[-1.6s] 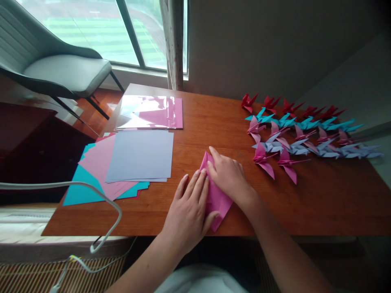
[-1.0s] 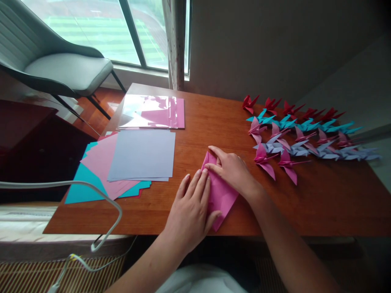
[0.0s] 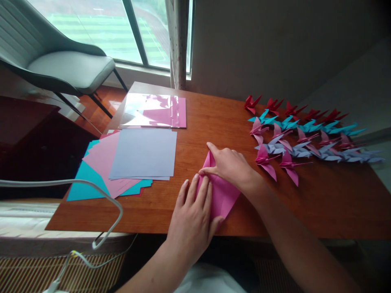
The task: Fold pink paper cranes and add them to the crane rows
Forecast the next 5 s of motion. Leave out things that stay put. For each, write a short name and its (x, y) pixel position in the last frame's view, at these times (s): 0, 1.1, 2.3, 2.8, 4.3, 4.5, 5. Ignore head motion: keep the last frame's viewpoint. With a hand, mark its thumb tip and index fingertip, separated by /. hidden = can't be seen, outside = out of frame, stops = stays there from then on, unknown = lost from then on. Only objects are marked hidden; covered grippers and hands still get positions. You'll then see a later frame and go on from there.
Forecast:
pink origami paper: (217, 189) (217, 189) (216, 187) (207, 190) (212, 191) (209, 198) (211, 195)
left hand: (223, 214)/(213, 182) (221, 212)/(213, 182) (205, 192)/(210, 175) (193, 173)/(199, 168) (196, 191)/(207, 176) (191, 187)/(203, 175) (192, 171)/(199, 165)
right hand: (201, 170)/(209, 143) (203, 166)/(212, 141) (215, 147)/(213, 140) (226, 170)/(224, 157) (221, 152)/(218, 145) (228, 171)/(227, 159) (230, 181)/(231, 168)

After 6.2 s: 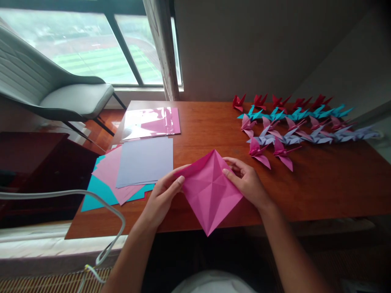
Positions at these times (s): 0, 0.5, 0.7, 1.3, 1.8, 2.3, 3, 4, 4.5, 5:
pink origami paper: (212, 188) (211, 187) (212, 186) (207, 175) (206, 174) (208, 175) (209, 173) (206, 170) stops
left hand: (185, 177)/(190, 165) (180, 173)/(181, 159) (180, 173)/(184, 163) (174, 170)/(174, 161) (172, 170)/(173, 160) (174, 172)/(176, 163) (175, 172)/(177, 163) (182, 171)/(177, 161) (181, 171)/(176, 162) (178, 170)/(174, 159)
right hand: (223, 170)/(221, 161) (225, 170)/(223, 161) (226, 169)/(224, 159) (236, 171)/(230, 156) (234, 167)/(232, 156) (233, 184)/(231, 151) (226, 185)/(228, 153) (225, 177)/(224, 158) (236, 163)/(230, 152) (233, 166)/(232, 151)

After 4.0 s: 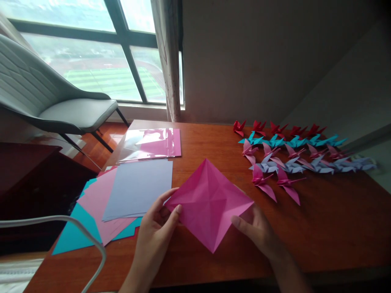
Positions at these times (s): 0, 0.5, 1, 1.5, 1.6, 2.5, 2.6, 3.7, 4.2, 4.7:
pink origami paper: (210, 203) (209, 203) (209, 205) (211, 201) (210, 201) (209, 206) (209, 208) (206, 220) (209, 215) (209, 213)
left hand: (184, 205)/(177, 190) (183, 205)/(177, 191) (179, 203)/(175, 187) (181, 206)/(174, 186) (182, 207)/(172, 185) (189, 211)/(187, 202) (189, 211)/(187, 204) (197, 218)/(202, 218) (189, 221)/(193, 220) (189, 217)/(193, 216)
right hand: (231, 214)/(228, 189) (243, 196)/(234, 182) (238, 199)/(237, 179) (238, 199)/(237, 181) (237, 199)/(236, 183) (230, 204)/(228, 202) (230, 204)/(229, 202) (207, 215)/(203, 216) (245, 205)/(234, 205) (239, 207)/(232, 199)

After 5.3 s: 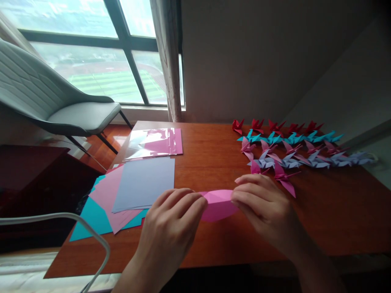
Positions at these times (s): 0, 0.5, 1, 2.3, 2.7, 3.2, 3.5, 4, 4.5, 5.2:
pink origami paper: (217, 204) (223, 185) (211, 189) (212, 188) (211, 189) (210, 190) (211, 202) (216, 204) (215, 205) (212, 203)
left hand: (202, 207)/(209, 205) (175, 194)/(177, 188) (172, 193)/(196, 192) unknown
right hand: (236, 200)/(230, 202) (258, 189)/(255, 189) (246, 195)/(240, 195) (219, 186)/(250, 170) (217, 187)/(249, 170) (223, 187)/(248, 171) (235, 203)/(228, 182) (233, 214)/(226, 184) (231, 212)/(226, 183) (224, 214)/(223, 184)

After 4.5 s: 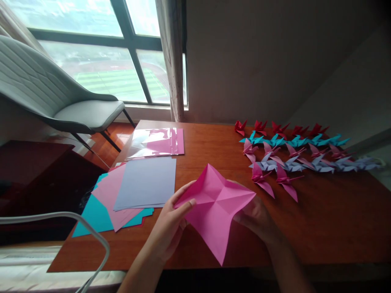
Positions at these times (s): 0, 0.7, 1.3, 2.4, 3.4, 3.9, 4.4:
left hand: (198, 199)/(195, 182) (199, 196)/(196, 182) (199, 199)/(199, 181) (215, 221)/(211, 193) (210, 213)/(207, 187) (211, 215)/(208, 196) (213, 218)/(209, 206)
right hand: (231, 215)/(227, 185) (224, 217)/(224, 186) (227, 206)/(224, 191) (227, 208)/(222, 192) (226, 209)/(222, 192) (223, 211)/(220, 198) (223, 214)/(219, 202)

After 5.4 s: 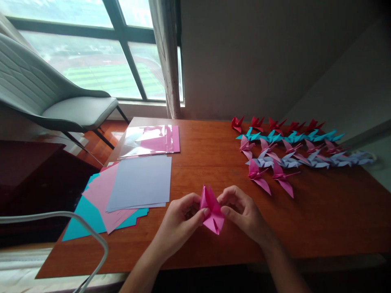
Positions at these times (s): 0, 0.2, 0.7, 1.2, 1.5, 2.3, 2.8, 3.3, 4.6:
pink origami paper: (211, 211) (210, 204) (210, 204) (210, 207) (210, 209) (208, 201) (209, 212) (210, 217) (210, 220)
left hand: (211, 211)/(209, 212) (211, 207)/(208, 208) (207, 204)/(211, 200) (207, 210)/(208, 194) (203, 210)/(206, 192) (208, 204)/(201, 183) (207, 211)/(204, 197) (207, 222)/(205, 201) (207, 218)/(199, 205)
right hand: (222, 209)/(221, 202) (224, 221)/(221, 205) (218, 212)/(223, 205) (222, 214)/(221, 205) (216, 210)/(216, 203) (209, 206)/(216, 194) (209, 209)/(207, 199) (209, 213)/(210, 215) (208, 223)/(206, 217)

